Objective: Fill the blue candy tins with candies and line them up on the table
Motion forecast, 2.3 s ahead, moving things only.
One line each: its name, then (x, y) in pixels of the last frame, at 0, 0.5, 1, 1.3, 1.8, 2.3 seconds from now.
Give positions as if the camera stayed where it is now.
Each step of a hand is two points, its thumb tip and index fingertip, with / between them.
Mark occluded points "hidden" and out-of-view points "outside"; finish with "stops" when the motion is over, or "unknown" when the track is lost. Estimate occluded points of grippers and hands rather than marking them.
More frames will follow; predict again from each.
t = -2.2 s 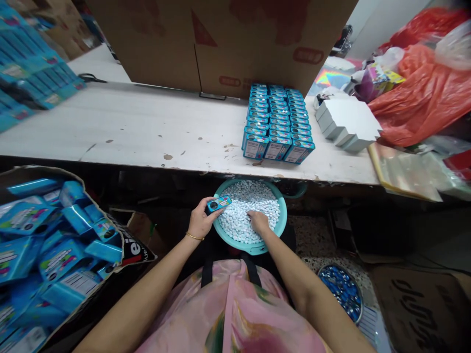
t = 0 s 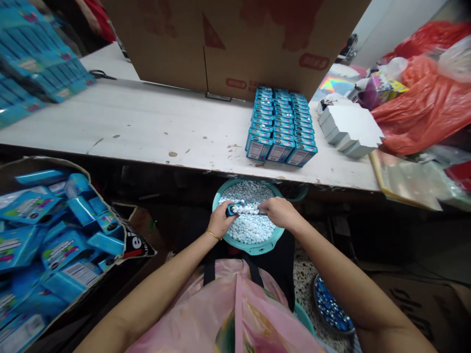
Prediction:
blue candy tin: (235, 208) (234, 209) (218, 208) (222, 207) (234, 211) (234, 211)
narrow metal scoop: (250, 209) (264, 210) (255, 218) (253, 209) (247, 213) (249, 213)
left hand: (238, 214)/(236, 203) (235, 215)/(233, 204) (222, 214)/(216, 204) (225, 212)/(220, 202) (235, 217)/(233, 206) (236, 217)/(234, 206)
right hand: (270, 211)/(263, 213) (284, 212)/(275, 213) (255, 218)/(252, 217) (264, 212)/(259, 211) (264, 211)/(260, 212) (264, 212)/(259, 214)

